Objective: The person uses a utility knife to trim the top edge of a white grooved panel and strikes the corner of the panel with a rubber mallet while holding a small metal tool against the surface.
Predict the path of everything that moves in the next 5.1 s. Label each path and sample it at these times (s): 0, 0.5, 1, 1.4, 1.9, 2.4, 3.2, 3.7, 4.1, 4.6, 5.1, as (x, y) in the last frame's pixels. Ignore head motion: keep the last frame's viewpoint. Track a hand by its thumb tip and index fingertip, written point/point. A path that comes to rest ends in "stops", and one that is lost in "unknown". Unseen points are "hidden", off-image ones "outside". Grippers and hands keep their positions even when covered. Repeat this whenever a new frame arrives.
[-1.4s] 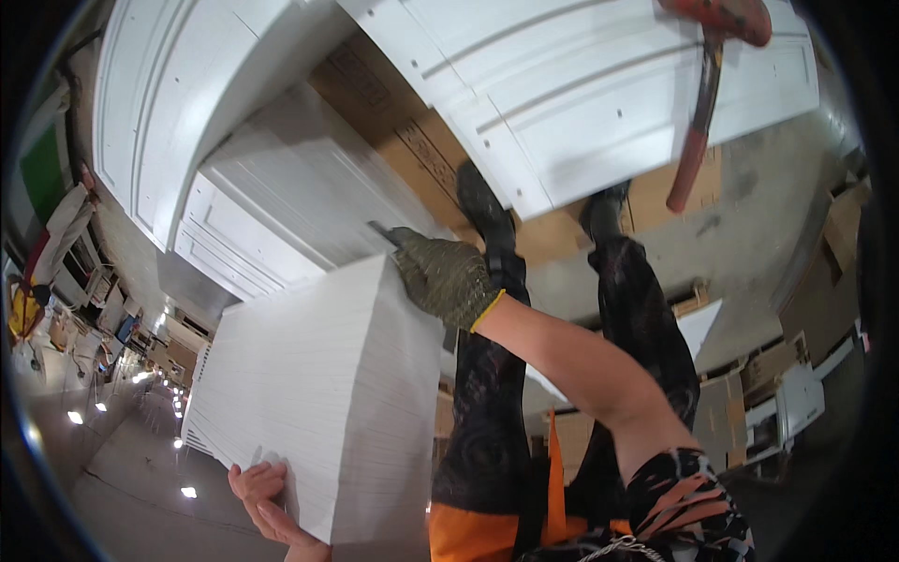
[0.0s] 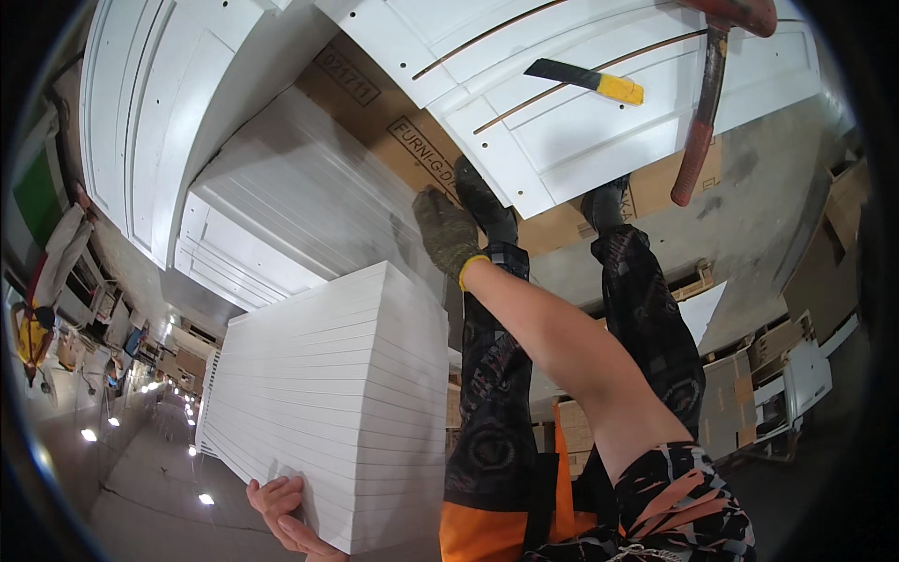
red rubber mallet: (714, 59) (714, 59) (714, 59) (714, 59) (714, 59) (714, 59) (696, 61) (512, 347) (479, 345) (448, 351) (472, 318)
left hand: (283, 515)/(291, 499) (284, 521)/(292, 502) (314, 525)/(270, 508) (343, 508)/(279, 514) (324, 518)/(280, 519) (347, 499)/(285, 519) (307, 491)/(269, 494) (319, 492)/(275, 506) (325, 495)/(276, 510) (331, 496)/(278, 508) (338, 496)/(280, 511)
right hand: (410, 221)/(407, 214) (373, 252)/(374, 268) (378, 262)/(371, 260) (378, 253)/(377, 255) (380, 245)/(373, 255) (373, 280)/(381, 258) (668, 74)/(679, 64) (483, 374)/(491, 325) (453, 371)/(461, 325) (449, 372)/(448, 336) (442, 363)/(449, 336)

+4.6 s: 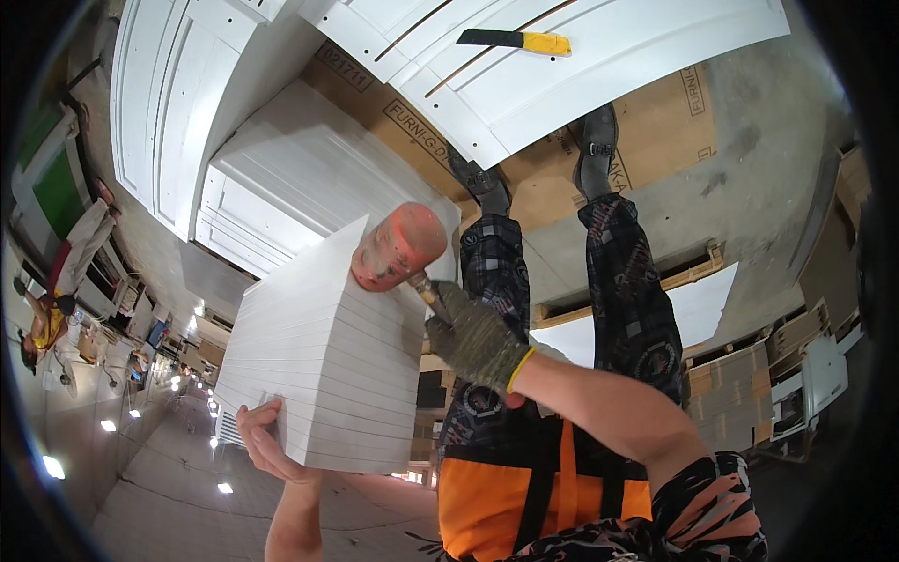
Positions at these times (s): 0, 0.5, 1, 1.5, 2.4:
red rubber mallet: (420, 282) (446, 260) (434, 246) (435, 241) (560, 172)
right hand: (434, 318)/(435, 284) (431, 312)/(439, 288) (437, 286)/(444, 267) (434, 278)/(447, 264) (557, 191)/(576, 149)

